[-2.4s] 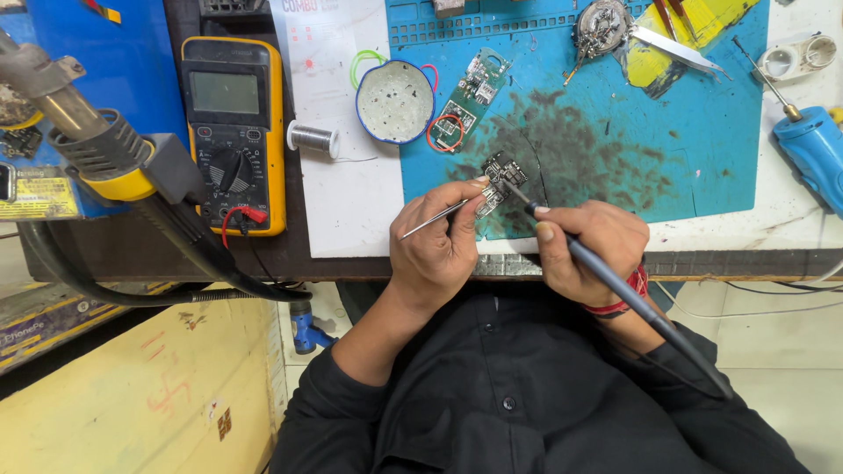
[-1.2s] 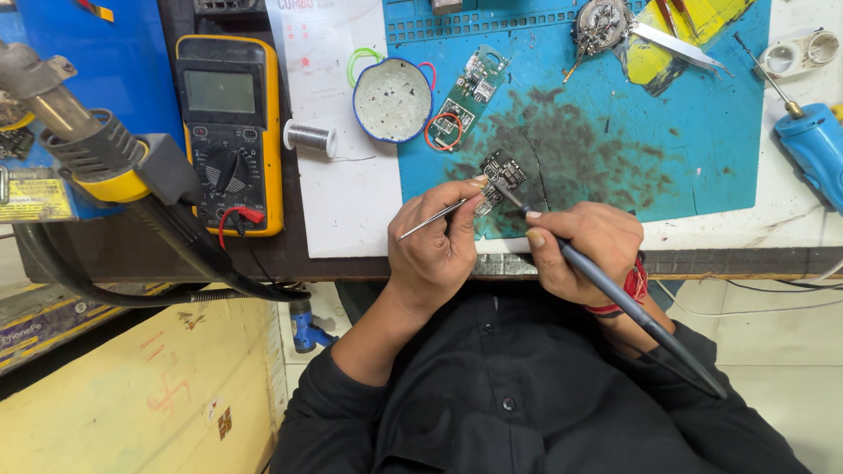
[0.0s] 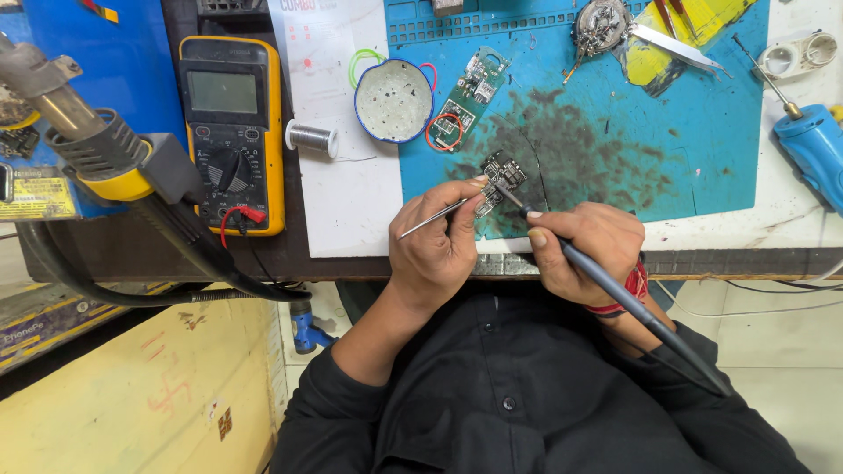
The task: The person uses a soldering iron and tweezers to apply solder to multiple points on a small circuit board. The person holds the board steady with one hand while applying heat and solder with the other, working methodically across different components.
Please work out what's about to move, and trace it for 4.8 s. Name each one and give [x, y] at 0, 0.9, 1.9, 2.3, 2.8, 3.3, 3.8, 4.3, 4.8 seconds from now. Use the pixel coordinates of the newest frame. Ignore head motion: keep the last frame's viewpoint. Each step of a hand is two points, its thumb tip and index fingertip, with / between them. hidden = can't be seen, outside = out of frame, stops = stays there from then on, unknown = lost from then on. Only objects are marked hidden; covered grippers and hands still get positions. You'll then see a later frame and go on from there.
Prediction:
grey soldering iron: [585, 265] [595, 267] [603, 263] [606, 263] [594, 268] [598, 262] [590, 266] stops
right hand: [532, 222]/[539, 219] [543, 220]/[548, 219] [551, 215]/[557, 222] [554, 212]/[561, 218] [545, 223]/[549, 224] [547, 215]/[552, 215] [541, 221]/[545, 220] stops

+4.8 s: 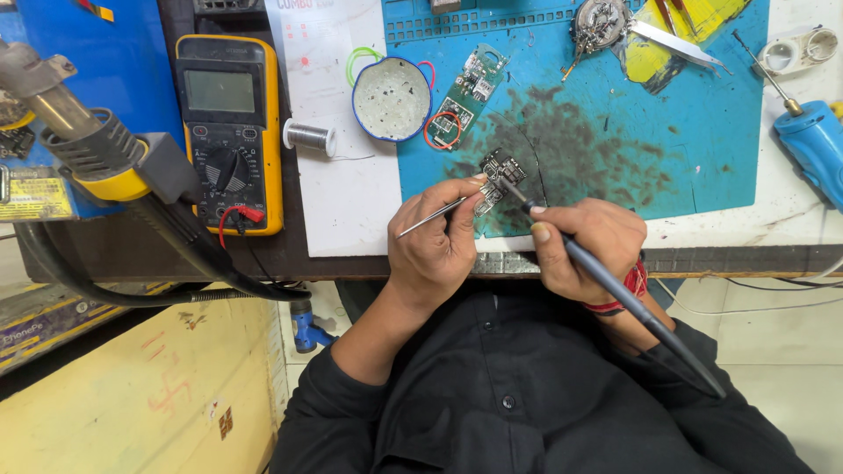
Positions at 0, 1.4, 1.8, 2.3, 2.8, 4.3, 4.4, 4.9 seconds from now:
right hand: [538, 215]/[543, 214] [536, 218]/[540, 215] [529, 222]/[537, 219] [534, 221]/[538, 219] [541, 215]/[549, 195] [541, 218]/[550, 219] stops

